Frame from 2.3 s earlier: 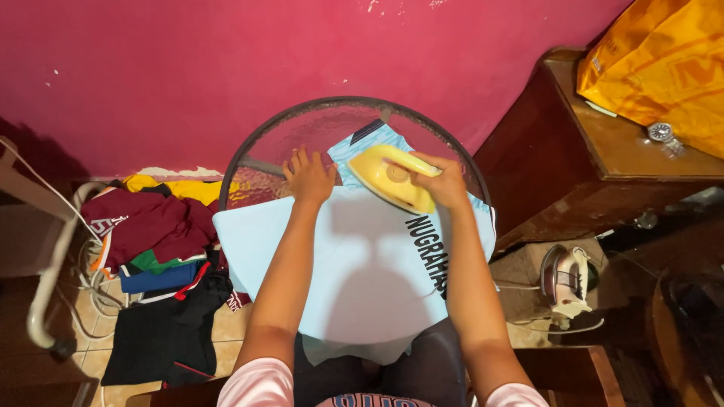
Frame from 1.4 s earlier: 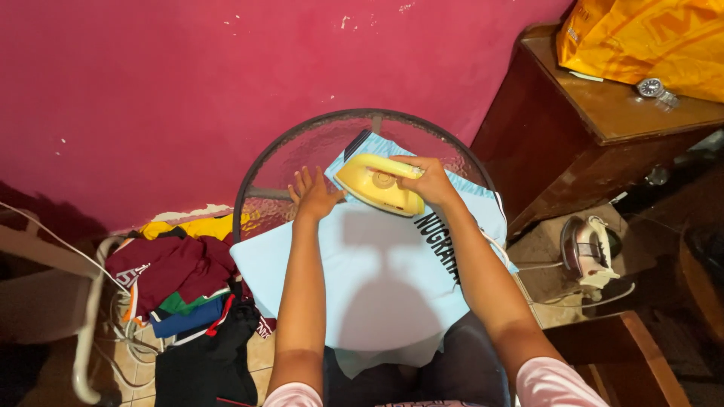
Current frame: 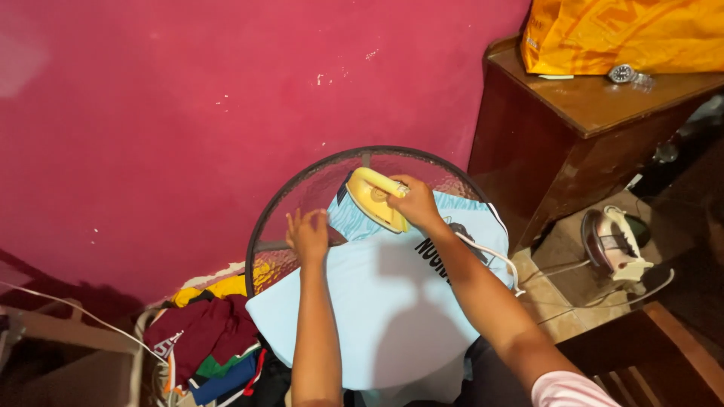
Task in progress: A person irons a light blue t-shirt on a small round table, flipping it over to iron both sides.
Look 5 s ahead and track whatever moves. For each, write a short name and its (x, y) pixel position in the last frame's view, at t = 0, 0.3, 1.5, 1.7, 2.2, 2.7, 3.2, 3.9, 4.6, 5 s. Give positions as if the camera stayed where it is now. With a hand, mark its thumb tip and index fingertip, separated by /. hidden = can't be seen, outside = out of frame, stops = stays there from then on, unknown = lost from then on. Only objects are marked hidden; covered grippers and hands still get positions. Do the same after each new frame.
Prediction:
yellow clothes iron: (377, 199) (379, 204) (375, 204) (374, 204) (375, 203) (380, 202) (376, 209) (381, 215) (396, 205) (384, 211)
left hand: (323, 210)/(321, 213) (345, 225)/(319, 213) (341, 224)/(318, 220) (340, 224)/(319, 222) (332, 222)/(312, 225) (330, 221)/(306, 221) (330, 223)/(313, 229) (325, 220)/(308, 226) (356, 254)/(335, 220) (358, 256)/(333, 219)
right hand: (385, 199)/(388, 179) (389, 204)/(389, 183) (386, 202)/(385, 182) (386, 201)/(386, 180) (386, 200)/(387, 179) (386, 199)/(388, 180) (384, 203)/(385, 183) (398, 209)/(394, 185) (412, 194)/(411, 176) (406, 198)/(397, 181)

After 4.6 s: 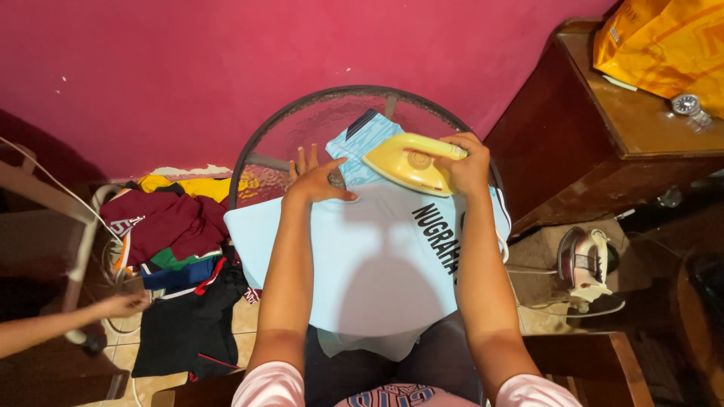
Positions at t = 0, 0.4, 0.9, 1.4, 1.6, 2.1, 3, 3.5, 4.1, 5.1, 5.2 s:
yellow clothes iron: (414, 164) (400, 167) (395, 168) (391, 174) (392, 168) (396, 175) (383, 167) (375, 167) (373, 166) (372, 159) (373, 160)
left hand: (358, 202)/(345, 159) (358, 204)/(342, 156) (361, 204)/(343, 158) (359, 209)/(342, 157) (360, 208)/(340, 155) (359, 211)/(336, 155) (326, 162)/(316, 154) stops
right hand: (435, 158)/(442, 139) (428, 160)/(426, 140) (418, 162)/(435, 125) (416, 167)/(418, 147) (418, 163)/(422, 144) (418, 168)/(422, 149) (408, 164)/(412, 145) (395, 163)/(403, 144) stops

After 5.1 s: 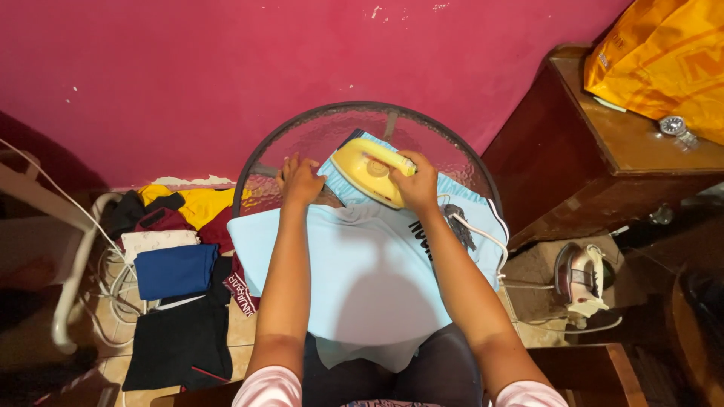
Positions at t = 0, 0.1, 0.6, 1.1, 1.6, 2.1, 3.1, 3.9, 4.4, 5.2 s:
yellow clothes iron: (372, 171) (373, 171) (382, 171) (385, 167) (386, 156) (388, 154) (406, 167) (399, 185) (403, 169) (386, 175)
right hand: (392, 169)/(398, 152) (392, 172)/(398, 154) (398, 170)/(405, 151) (399, 167)/(408, 147) (391, 158)/(408, 136) (393, 156)/(408, 136) (417, 163)/(431, 143) (417, 186)/(416, 160) (417, 173)/(422, 150) (388, 183)/(398, 152)

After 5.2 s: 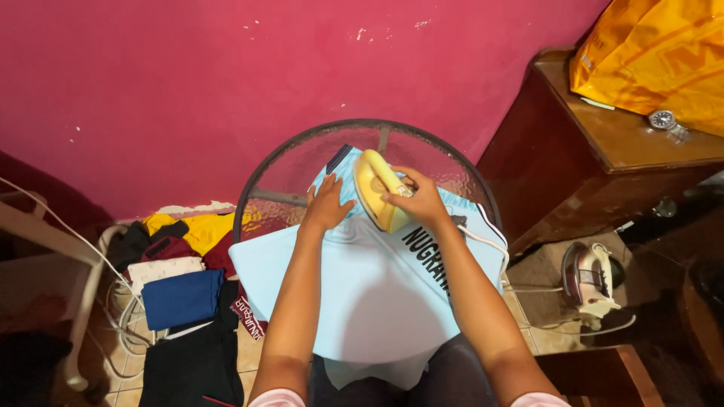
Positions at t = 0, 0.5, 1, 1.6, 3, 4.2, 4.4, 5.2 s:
yellow clothes iron: (381, 190) (372, 191) (377, 195) (378, 197) (409, 221) (448, 217) (435, 223) (426, 201)
left hand: (354, 201)/(341, 179) (345, 199)/(340, 178) (348, 198)/(338, 181) (351, 197)/(354, 183) (366, 203)/(348, 182) (383, 225)/(370, 194) (380, 225)/(363, 190) (381, 227)/(362, 190)
right hand: (384, 197)/(391, 166) (372, 199)/(378, 165) (365, 225)/(369, 185) (357, 215)/(364, 187) (385, 257)/(405, 217) (436, 231)/(452, 214) (440, 243)/(448, 218) (424, 214)/(440, 177)

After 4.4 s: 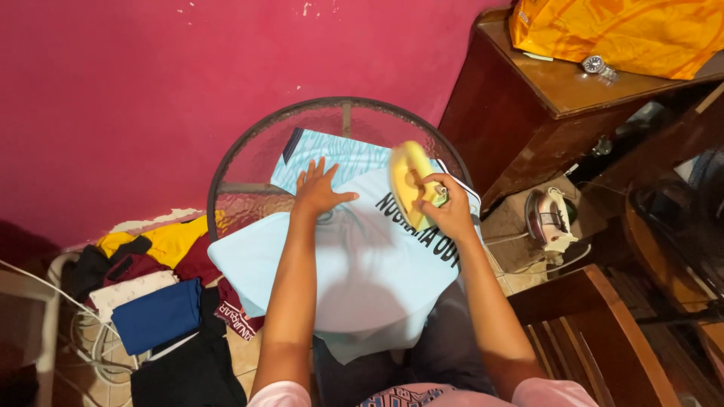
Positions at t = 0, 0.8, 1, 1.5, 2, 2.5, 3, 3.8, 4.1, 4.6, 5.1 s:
yellow clothes iron: (413, 184) (401, 165) (396, 169) (355, 171) (345, 154) (347, 147) (405, 153) (410, 197) (412, 182) (449, 187) (556, 288)
light blue t-shirt: (353, 248) (353, 248) (358, 249) (360, 246) (354, 241) (353, 240) (351, 239) (350, 240) (350, 241) (348, 237) (343, 220)
left hand: (359, 196)/(336, 166) (360, 199)/(335, 166) (351, 183)/(321, 161) (309, 170)/(291, 154) (315, 178)/(297, 161) (314, 176)/(294, 161) (314, 174)/(293, 160) (353, 181)/(331, 160) (353, 182)/(330, 162) (381, 193)/(362, 164) (359, 184)/(352, 159)
right hand: (420, 203)/(425, 177) (401, 177)/(411, 139) (401, 185)/(408, 142) (365, 181)/(364, 143) (353, 162)/(352, 128) (350, 154)/(353, 122) (409, 160)/(418, 132) (407, 208)/(427, 178) (414, 188)/(430, 161) (458, 196)/(478, 176) (578, 308)/(602, 289)

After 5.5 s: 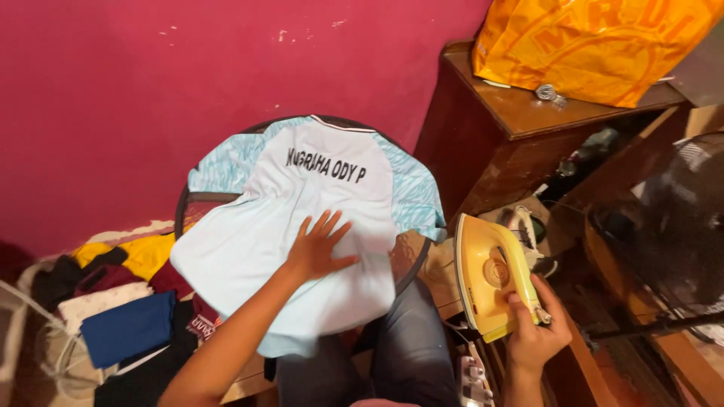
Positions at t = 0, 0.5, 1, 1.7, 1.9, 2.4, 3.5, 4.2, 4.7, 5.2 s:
yellow clothes iron: (496, 276) (519, 309) (494, 289) (477, 275) (505, 266) (375, 255) (299, 209) (325, 191) (319, 195) (316, 189)
light blue t-shirt: (305, 226) (313, 221) (322, 241) (325, 237) (343, 242) (332, 252) stops
left hand: (357, 260)/(349, 222) (372, 248)/(356, 211) (359, 290)/(331, 262) (402, 318)/(395, 266) (439, 305)/(426, 256) (281, 237)/(257, 219) (266, 251)/(223, 234) (271, 255)/(222, 233) (271, 259)/(217, 232) (293, 247)/(250, 222)
right hand: (516, 296)/(536, 278) (541, 330)/(562, 315) (516, 309)/(534, 292) (502, 299)/(519, 277) (533, 298)/(552, 275) (392, 256)/(396, 231) (311, 209)/(310, 186) (339, 192)/(342, 169) (328, 197)/(328, 173) (326, 189)/(326, 167)

